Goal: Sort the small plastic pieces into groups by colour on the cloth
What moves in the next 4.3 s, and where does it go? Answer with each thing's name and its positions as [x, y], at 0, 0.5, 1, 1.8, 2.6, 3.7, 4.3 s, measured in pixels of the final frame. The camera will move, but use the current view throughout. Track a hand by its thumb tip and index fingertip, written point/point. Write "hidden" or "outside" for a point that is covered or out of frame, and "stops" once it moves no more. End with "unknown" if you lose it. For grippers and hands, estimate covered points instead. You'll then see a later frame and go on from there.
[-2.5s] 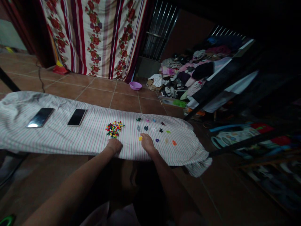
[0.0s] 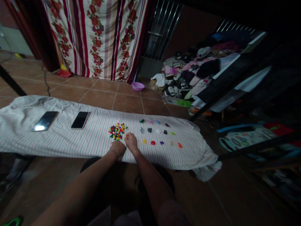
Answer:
small yellow plastic piece: [127, 135] [128, 135] [143, 137] [143, 137] hidden hidden hidden
right hand: [127, 137]/[126, 136] [130, 138]/[128, 136] [146, 139]/[142, 138] [147, 141]/[142, 138] [139, 139]/[134, 136] [123, 138]/[120, 136] [126, 139]/[123, 136]

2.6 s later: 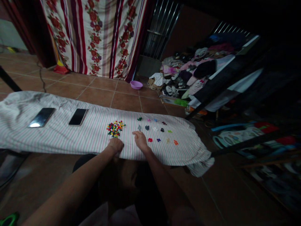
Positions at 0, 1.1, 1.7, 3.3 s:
small brown plastic piece: hidden hidden [122, 132] [126, 140]
right hand: [137, 136]/[132, 133] [121, 135]/[119, 133] [124, 136]/[121, 133] [129, 143]/[125, 141]

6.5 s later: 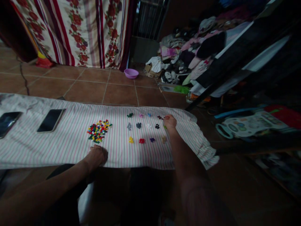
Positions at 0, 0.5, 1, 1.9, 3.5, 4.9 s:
small brown plastic piece: hidden hidden hidden hidden [117, 132] [162, 118]
left hand: [100, 154]/[102, 151] [99, 155]/[102, 151] [99, 155]/[102, 151] [101, 155]/[103, 150] [107, 157]/[106, 154] [103, 158]/[103, 156]

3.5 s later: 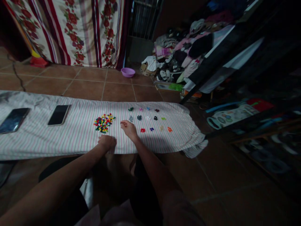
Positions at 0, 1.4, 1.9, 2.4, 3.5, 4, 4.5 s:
small brown plastic piece: [121, 123] [159, 111] [158, 111] hidden hidden hidden hidden
small black plastic piece: hidden hidden hidden hidden [112, 124] [115, 124] [136, 123]
left hand: [113, 145]/[112, 143] [110, 146]/[110, 145] [109, 145]/[109, 144] [108, 143]/[109, 143] [108, 143]/[109, 139] [103, 142]/[104, 139] [91, 130]/[91, 128]
right hand: [122, 125]/[120, 123] [161, 111]/[159, 110] [160, 111]/[158, 110] [154, 110]/[152, 108] [112, 125]/[111, 124] [116, 126]/[114, 125] [137, 125]/[137, 123]

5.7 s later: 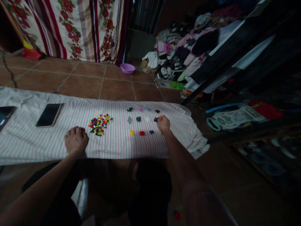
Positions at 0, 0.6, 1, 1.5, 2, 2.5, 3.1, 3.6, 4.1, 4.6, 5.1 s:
right hand: [160, 120]/[158, 118] [160, 120]/[157, 118] [156, 118]/[153, 116] [115, 126]/[112, 124] [114, 121]/[113, 116] [114, 121]/[112, 120] [113, 122]/[112, 121] [113, 123]/[112, 121] [113, 123]/[112, 121] [114, 121]/[112, 120] [118, 118]/[116, 117]

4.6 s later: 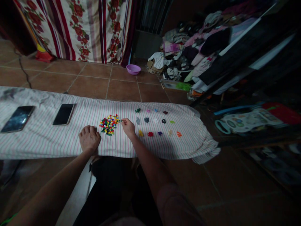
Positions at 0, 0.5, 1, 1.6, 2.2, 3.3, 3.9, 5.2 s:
small green plastic piece: [121, 121] [125, 118] [132, 114] [139, 110] [137, 111] hidden hidden hidden

